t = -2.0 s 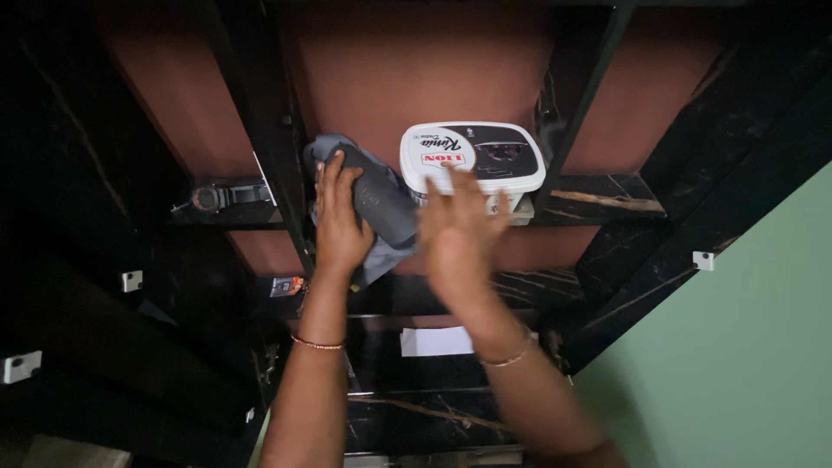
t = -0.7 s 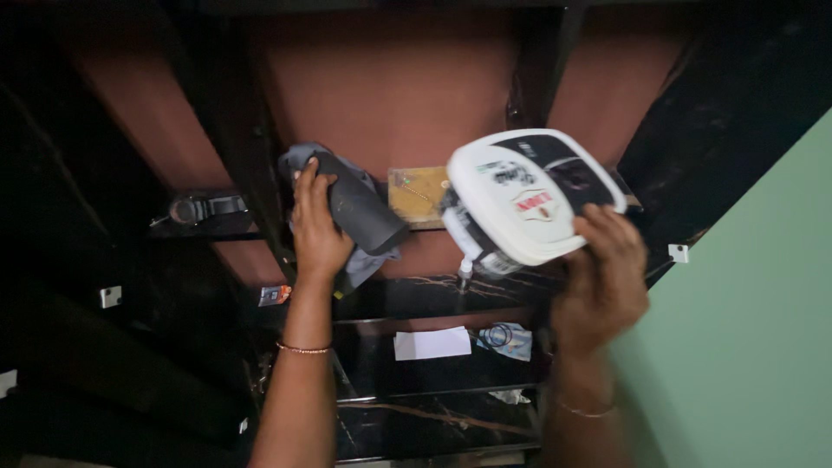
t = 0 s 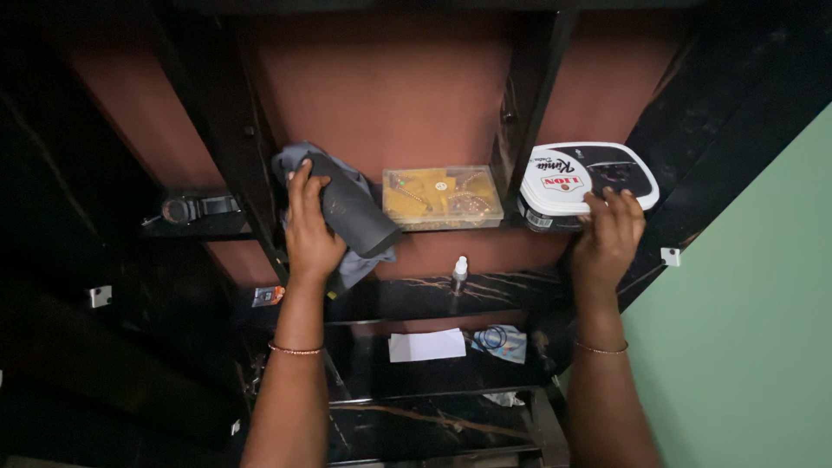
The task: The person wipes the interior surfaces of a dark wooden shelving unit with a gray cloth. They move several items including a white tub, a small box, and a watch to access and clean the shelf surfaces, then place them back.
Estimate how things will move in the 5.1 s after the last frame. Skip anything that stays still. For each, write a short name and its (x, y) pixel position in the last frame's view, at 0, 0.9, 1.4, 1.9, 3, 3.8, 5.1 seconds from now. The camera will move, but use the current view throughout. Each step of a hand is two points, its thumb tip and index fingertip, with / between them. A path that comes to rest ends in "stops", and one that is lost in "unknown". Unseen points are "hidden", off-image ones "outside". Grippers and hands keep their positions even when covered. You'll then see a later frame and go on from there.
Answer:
white tub with black label: (585, 183) (582, 207) stops
clear box with yellow contents: (442, 196) (441, 196) (451, 223) (543, 245) (590, 165) stops
dark gray glasses case: (351, 205) (350, 206) (348, 206) (348, 205) (350, 205) (344, 201) (608, 141)
gray cloth: (335, 234) (334, 236) (332, 237) (332, 233) (334, 233) (311, 197) (335, 204)
left hand: (340, 215)/(325, 177) (341, 210)/(321, 177) (341, 210)/(318, 177) (340, 208)/(318, 178) (338, 208)/(318, 178) (337, 211)/(306, 170) (340, 203)/(320, 176)
right hand: (588, 214)/(589, 197) (463, 233)/(455, 204) (477, 255)/(469, 239) (587, 275)/(582, 266) (608, 221)/(617, 170) (347, 250)/(360, 202) (621, 172)/(704, 130)

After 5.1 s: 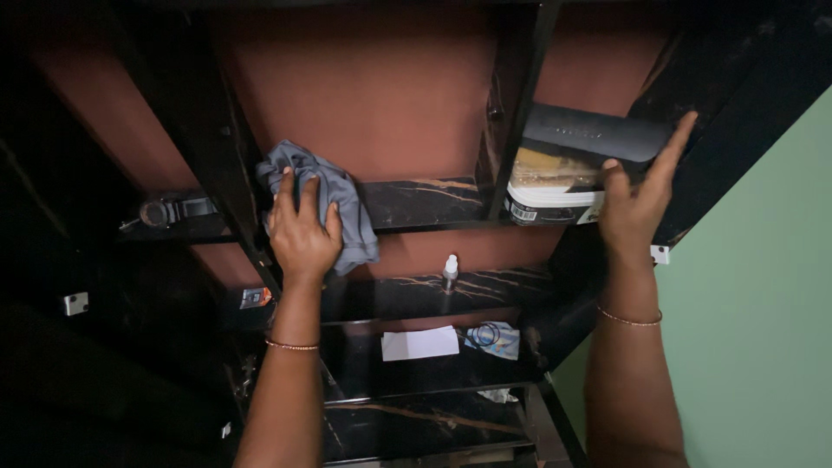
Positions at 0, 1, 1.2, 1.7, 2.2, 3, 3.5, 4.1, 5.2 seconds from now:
gray cloth: (328, 204) (327, 204) (333, 205) (397, 198) (403, 207) (394, 205) (340, 207) (299, 205) (305, 197)
left hand: (332, 203)/(312, 177) (329, 197)/(313, 180) (339, 195)/(325, 183) (421, 191)/(416, 179) (480, 201)/(484, 192) (477, 174)/(461, 175) (406, 176)/(393, 179) (347, 185)/(332, 187) (344, 187)/(331, 183)
right hand: (610, 163)/(691, 119) (406, 220)/(426, 193) (398, 228)/(422, 195) (424, 224)/(428, 202) (428, 237)/(435, 204) (435, 229)/(438, 207) (431, 220)/(426, 191) (429, 221)/(426, 184) (417, 181)/(433, 189)

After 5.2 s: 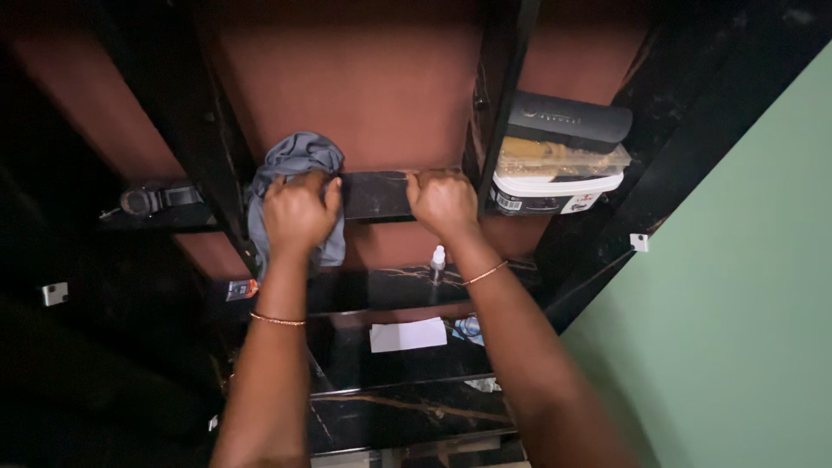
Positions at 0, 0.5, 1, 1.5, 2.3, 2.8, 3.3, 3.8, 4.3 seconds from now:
gray cloth: (296, 189) (294, 199) (335, 196) (295, 192) (238, 136) (263, 168) (268, 180) (231, 136) (256, 168)
left hand: (336, 180)/(322, 176) (358, 183)/(342, 188) (405, 193)/(391, 190) (343, 192)/(329, 193) (259, 82)/(213, 41) (276, 142)/(251, 109) (301, 159)/(279, 145) (242, 104)/(214, 55) (271, 173)/(262, 142)
right hand: (407, 175)/(423, 184) (407, 181)/(422, 168) stops

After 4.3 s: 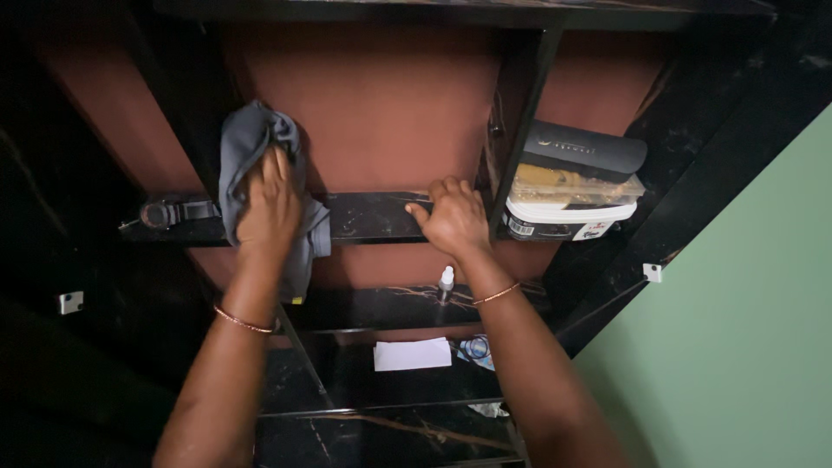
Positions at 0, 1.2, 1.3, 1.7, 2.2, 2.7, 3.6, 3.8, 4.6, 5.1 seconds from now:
gray cloth: (270, 189) (348, 224) (365, 227) (382, 224) (371, 214) (329, 217) (219, 197) (238, 216) (289, 234) (388, 221)
left hand: (285, 194)/(277, 163) (366, 208)/(338, 186) (377, 202)/(353, 183) (380, 195)/(367, 190) (362, 207)/(349, 192) (323, 235)/(293, 211) (284, 254)/(225, 222) (294, 266)/(237, 233) (244, 275)/(223, 249) (208, 232)/(199, 179)
right hand: (410, 207)/(432, 194) (408, 210)/(428, 199) (404, 215)/(419, 201) (401, 237)/(408, 209) (367, 247)/(381, 207) (350, 192)/(359, 181) (195, 211)/(211, 154) (210, 226)/(227, 177) (262, 246)/(259, 196) (390, 208)/(404, 175)

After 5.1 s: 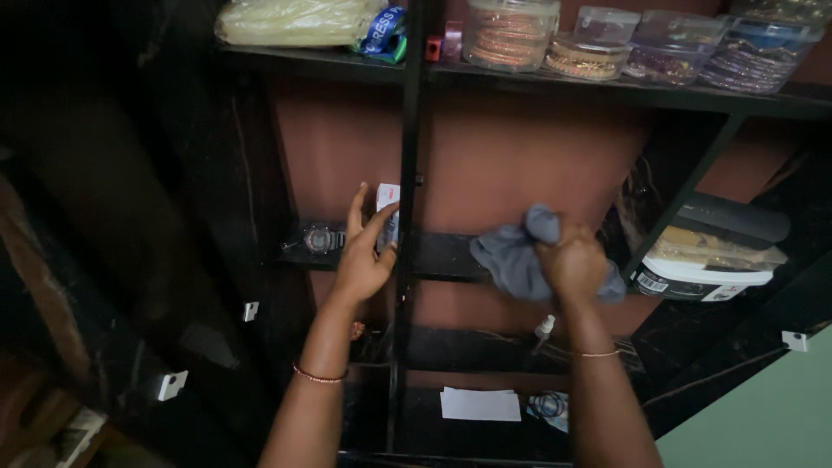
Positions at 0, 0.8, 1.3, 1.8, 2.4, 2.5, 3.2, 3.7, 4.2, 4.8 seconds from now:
small flat blue-gray packet: (393, 229) (379, 243) (402, 250) (432, 219) (436, 217) (437, 217) stops
small white medicine box: (387, 208) (387, 208) (387, 208) (387, 208) (387, 208) (387, 208) (387, 208) (381, 216) (370, 204) (472, 233)
left hand: (390, 248)/(397, 202) (382, 245)/(379, 232) (396, 241)/(396, 223) (445, 221)/(443, 204) (440, 224)/(438, 202) (441, 225)/(440, 202) (368, 215)/(359, 178) (391, 232)/(371, 204) (373, 221)/(355, 199) (480, 265)/(471, 241)
right hand: (536, 245)/(556, 217) (550, 239)/(572, 212) (551, 238)/(572, 218) (552, 239)/(576, 227) (555, 241)/(577, 222) (555, 242)/(577, 221) (557, 237)/(580, 219) stops

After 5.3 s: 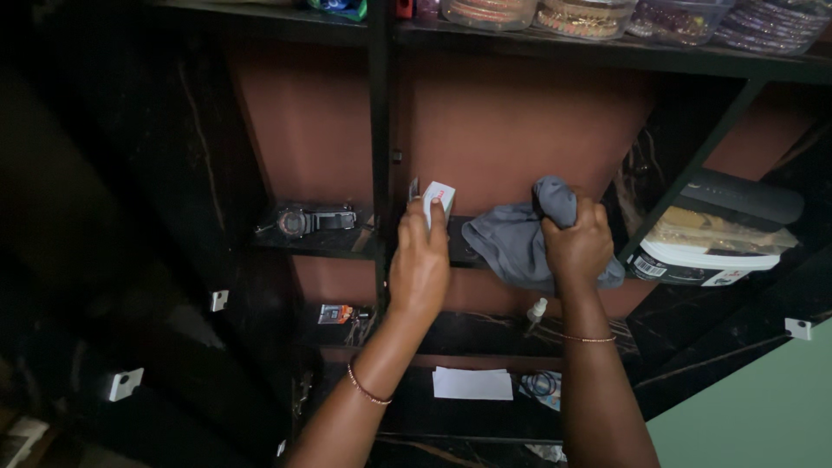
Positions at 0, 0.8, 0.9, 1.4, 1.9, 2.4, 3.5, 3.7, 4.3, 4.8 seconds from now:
dark wristwatch: (311, 220) (331, 216) (330, 216) (338, 218) (335, 220) (338, 221) (347, 219) (338, 215) (326, 201) (301, 197)
left hand: (437, 234)/(432, 201) (316, 211)/(302, 190) (320, 217)/(305, 194) (330, 220)/(325, 197) (331, 232)/(325, 204) (332, 232)/(322, 213) (329, 220)/(326, 214) (322, 218)/(314, 210) (325, 208)/(312, 199) (305, 198)/(301, 194)
right hand: (547, 220)/(570, 191) (548, 218)/(575, 196) (549, 216)/(575, 196) (550, 218)/(576, 191) (554, 219)/(580, 190) (555, 219)/(582, 193) (557, 222)/(585, 193) stops

